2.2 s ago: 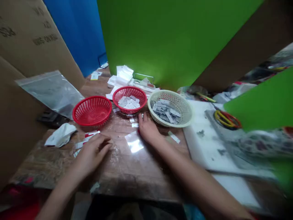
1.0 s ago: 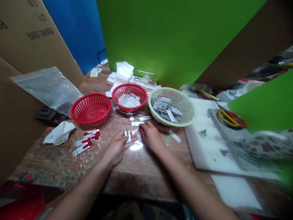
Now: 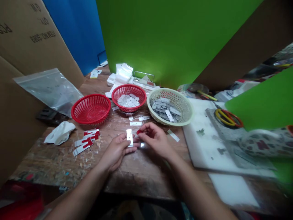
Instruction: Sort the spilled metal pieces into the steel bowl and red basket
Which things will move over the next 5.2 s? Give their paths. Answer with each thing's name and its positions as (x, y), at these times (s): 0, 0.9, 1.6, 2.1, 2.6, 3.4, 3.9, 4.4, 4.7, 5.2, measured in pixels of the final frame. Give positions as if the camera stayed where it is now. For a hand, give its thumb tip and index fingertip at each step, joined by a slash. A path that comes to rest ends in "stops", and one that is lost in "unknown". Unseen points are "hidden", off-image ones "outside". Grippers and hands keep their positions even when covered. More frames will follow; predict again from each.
shiny metal plate: (130, 137) (134, 148) (133, 146) (134, 148) (134, 149) (99, 144) (83, 141) hidden hidden hidden
small red piece: (139, 132) (136, 142) (132, 144) (134, 143) (134, 143) (126, 155) (83, 138) hidden hidden hidden
shiny metal plate: (136, 123) (136, 123) (136, 123) (136, 123) (136, 123) (136, 123) (136, 123) (132, 120) (130, 118) (134, 119)
left hand: (134, 140)/(136, 135) (140, 150)/(143, 143) (138, 147)/(140, 142) (140, 147)/(143, 144) (141, 147)/(143, 145) (129, 158)/(132, 165) (81, 140)/(82, 138) (98, 136)/(96, 131) (120, 108)/(123, 107) (124, 104)/(125, 102)
right hand: (140, 133)/(142, 131) (137, 143)/(137, 141) (139, 148)/(133, 145) (138, 139)/(138, 139) (138, 140)/(138, 140) (125, 153)/(124, 154) (143, 131)/(139, 130) (128, 114)/(134, 113) (132, 119)/(132, 118) (138, 122)/(139, 120)

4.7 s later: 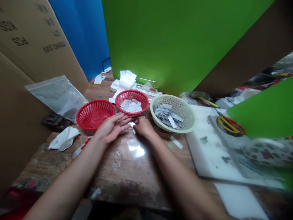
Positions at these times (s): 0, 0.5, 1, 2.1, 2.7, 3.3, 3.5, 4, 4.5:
shiny metal plate: (132, 125) (137, 126) (133, 123) (150, 112) hidden hidden hidden hidden hidden
left hand: (125, 115)/(127, 114) (128, 111)/(129, 109) (130, 122)/(128, 123) (129, 124)/(128, 123) (137, 125)/(133, 124) (131, 120)/(131, 127) (131, 122)/(129, 130) (133, 125)/(132, 127) (126, 125)/(127, 121)
right hand: (135, 125)/(135, 124) (141, 129)/(142, 127) (139, 125)/(137, 129) (148, 119)/(146, 119) (147, 160)/(146, 140) (141, 125)/(140, 130) (141, 122)/(142, 133) (146, 123)/(142, 126) (140, 122)/(140, 119)

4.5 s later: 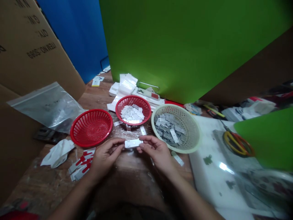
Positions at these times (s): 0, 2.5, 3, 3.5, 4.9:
shiny metal plate: (133, 143) hidden hidden hidden (143, 169)
shiny metal plate: hidden (128, 121) (128, 121) hidden (116, 164)
left hand: (124, 146)/(124, 140) (160, 180)/(158, 177) (132, 130)/(130, 125) (130, 125)/(127, 120) (122, 158)/(115, 157)

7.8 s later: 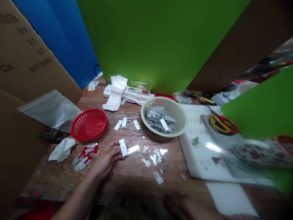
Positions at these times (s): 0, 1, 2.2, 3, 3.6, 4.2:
shiny metal plate: (137, 125) (137, 125) (137, 125) (131, 130) (126, 134) (117, 140)
shiny metal plate: (133, 149) (131, 149) (125, 145) (118, 142) (118, 140) hidden
shiny metal plate: (123, 147) (113, 149) (121, 147) (114, 146) stops
left hand: (124, 147)/(123, 143) (108, 139)/(121, 140) (114, 139)/(126, 138) (108, 138)/(119, 136) (109, 136)/(119, 133) (107, 137)/(116, 134)
right hand: (170, 194)/(166, 191) (138, 149)/(135, 144) (137, 150)/(135, 148) (138, 126)/(135, 125) (128, 138)/(126, 132) (127, 127)/(124, 124)

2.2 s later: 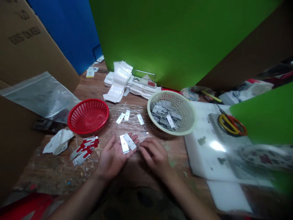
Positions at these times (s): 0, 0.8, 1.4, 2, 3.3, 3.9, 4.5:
shiny metal plate: (141, 119) (135, 125) (130, 130) (119, 136) hidden hidden hidden
shiny metal plate: (130, 142) (122, 138) (123, 136) hidden hidden hidden hidden
shiny metal plate: (124, 144) (116, 141) (117, 139) (114, 140) (116, 139) (114, 143) (116, 140)
shiny metal plate: (127, 116) (127, 116) (127, 116) (127, 116) (123, 138) (118, 138) hidden
shiny metal plate: (120, 118) (120, 118) (120, 118) (120, 118) (120, 118) (120, 118) (123, 130)
left hand: (117, 134)/(130, 134) (110, 133)/(121, 131) (112, 132)/(122, 128) (109, 132)/(119, 129) (112, 131)/(120, 128) (115, 134)/(117, 131) (113, 132)/(119, 127)
right hand: (143, 148)/(140, 145) (142, 122)/(138, 120) (132, 134)/(129, 128) (131, 121)/(127, 118) (130, 138)/(131, 139) (123, 120)/(122, 119) (129, 136)/(125, 136)

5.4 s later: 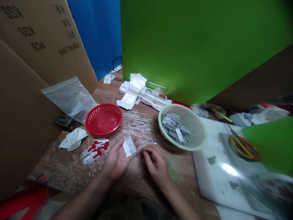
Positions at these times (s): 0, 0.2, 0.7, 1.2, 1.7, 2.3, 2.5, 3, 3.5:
shiny metal plate: (127, 148) (125, 155) (127, 163) (120, 151) (122, 148) (120, 152) (118, 150) (120, 150) (109, 143)
shiny metal plate: (138, 100) (138, 100) (138, 100) (138, 100) (138, 100) (136, 109) (135, 114) (132, 129) (113, 139)
left hand: (126, 139)/(131, 137) (129, 143)/(127, 146) (132, 152)/(131, 155) (130, 148)/(126, 154) (130, 146)/(127, 151) (128, 148)/(128, 154) (124, 145)/(126, 150) (117, 136)/(125, 133) (105, 130)/(117, 129)
right hand: (147, 153)/(143, 151) (146, 158)/(144, 156) (184, 147)/(178, 149) (182, 140)/(182, 135) (142, 131)/(139, 129) unknown

